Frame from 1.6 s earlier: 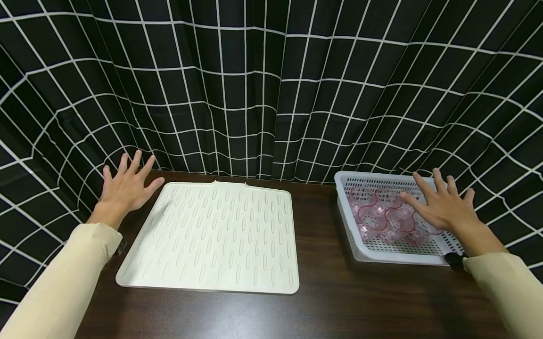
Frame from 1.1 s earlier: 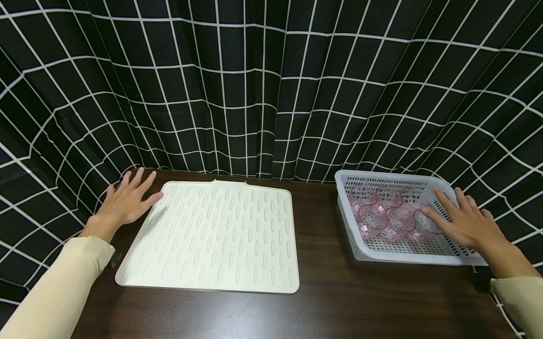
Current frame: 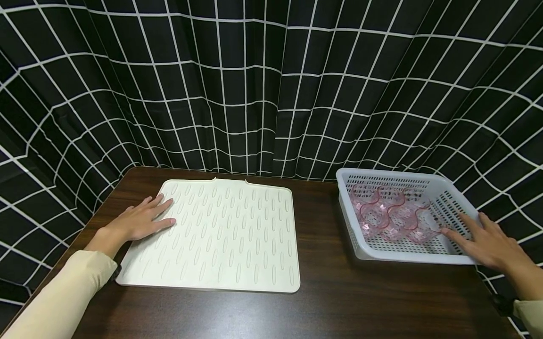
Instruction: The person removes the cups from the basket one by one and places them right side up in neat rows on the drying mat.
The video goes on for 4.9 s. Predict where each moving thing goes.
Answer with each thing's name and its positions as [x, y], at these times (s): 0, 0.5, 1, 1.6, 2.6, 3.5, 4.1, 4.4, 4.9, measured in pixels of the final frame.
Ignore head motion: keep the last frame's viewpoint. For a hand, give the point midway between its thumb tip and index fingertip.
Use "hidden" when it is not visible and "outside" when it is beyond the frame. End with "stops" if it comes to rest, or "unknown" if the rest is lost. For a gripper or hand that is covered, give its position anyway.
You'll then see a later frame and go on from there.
white plastic basket: [407, 216] [407, 216] [404, 215] [393, 213] [376, 212] [361, 212] stops
clear pink cup: [424, 225] [424, 225] [421, 224] [410, 222] [393, 222] [380, 221] stops
clear pink cup: [411, 201] [411, 201] [409, 200] [399, 198] [384, 198] [370, 197] stops
clear pink cup: [399, 222] [399, 222] [394, 221] [384, 219] [366, 219] [352, 219] [349, 219] stops
clear pink cup: [389, 200] [389, 200] [386, 199] [375, 197] [358, 197] [345, 196] stops
right hand: [463, 219] [470, 225] [469, 228] [462, 231] [439, 229] [421, 228] [419, 229] [417, 229] [410, 212]

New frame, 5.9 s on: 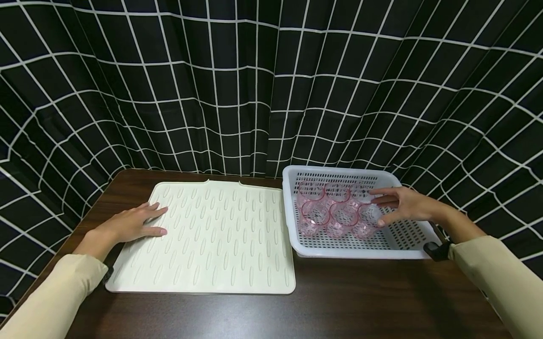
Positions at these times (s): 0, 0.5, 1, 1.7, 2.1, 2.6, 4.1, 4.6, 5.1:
clear pink cup: [369, 221] [369, 221] [369, 221] [368, 222] [372, 212] [369, 200] [288, 211] [265, 237] [256, 252]
right hand: [378, 205] [377, 210] [375, 217] [373, 218] [378, 207] [379, 195] [299, 210] [271, 235] [262, 249]

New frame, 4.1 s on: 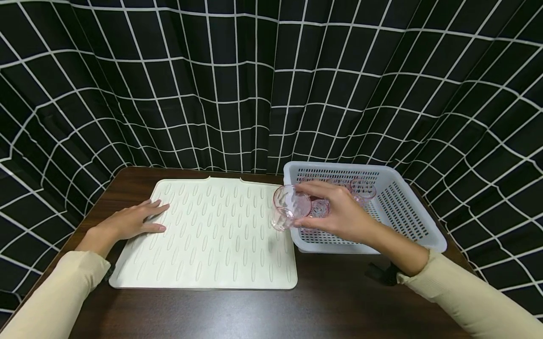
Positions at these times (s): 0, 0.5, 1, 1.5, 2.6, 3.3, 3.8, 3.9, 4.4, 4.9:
clear pink cup: [289, 207] [266, 234] [258, 248] [262, 247] stops
clear pink cup: [362, 193] [362, 193] [362, 193] [362, 193] [362, 193] [362, 193] [361, 193] [361, 193] [361, 193] [362, 181]
right hand: [300, 206] [272, 231] [263, 246] [269, 245] [339, 177] [361, 176] [365, 185] [364, 186] [365, 185] [371, 171]

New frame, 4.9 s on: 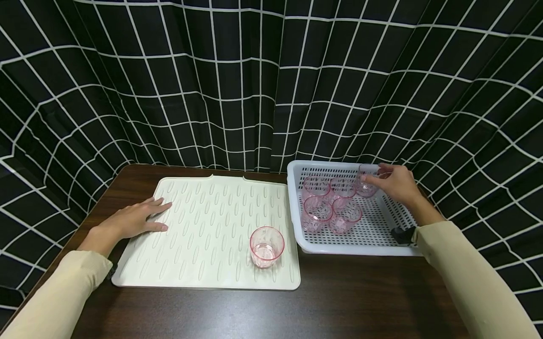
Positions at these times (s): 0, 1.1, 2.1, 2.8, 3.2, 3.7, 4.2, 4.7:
clear pink cup: [367, 181] [350, 164] [288, 179] [267, 193] [261, 198] [260, 201] stops
right hand: [376, 171] [358, 153] [294, 170] [271, 183] [264, 188] stops

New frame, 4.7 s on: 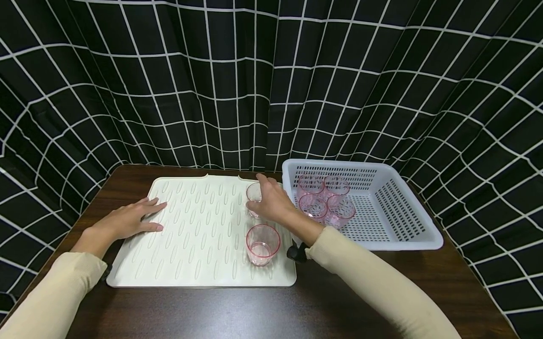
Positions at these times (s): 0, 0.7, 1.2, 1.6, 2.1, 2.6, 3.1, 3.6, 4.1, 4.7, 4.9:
clear pink cup: [339, 212] [339, 212] [339, 212] [339, 212] [339, 212] [340, 213] [342, 202] [328, 180] [290, 176] [237, 203] [225, 218]
right hand: [258, 188] [292, 187] [335, 194] [350, 198] [346, 204] [344, 211] [346, 198] [332, 172] [294, 169] [240, 199] [227, 214]

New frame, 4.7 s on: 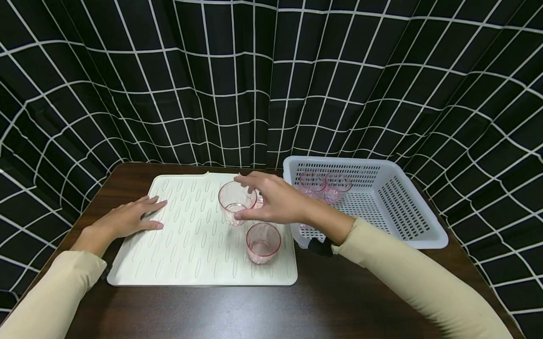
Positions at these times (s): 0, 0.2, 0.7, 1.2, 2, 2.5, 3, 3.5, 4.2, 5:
clear pink cup: [237, 202] [225, 217] [214, 242] stops
clear pink cup: [337, 186] [337, 186] [337, 186] [337, 186] [337, 186] [337, 186] [337, 186] [337, 183] [337, 156] [286, 150]
right hand: [239, 198] [227, 213] [216, 237] [214, 236] [291, 170] [333, 170] [340, 181] [343, 177] [346, 147] [291, 141]

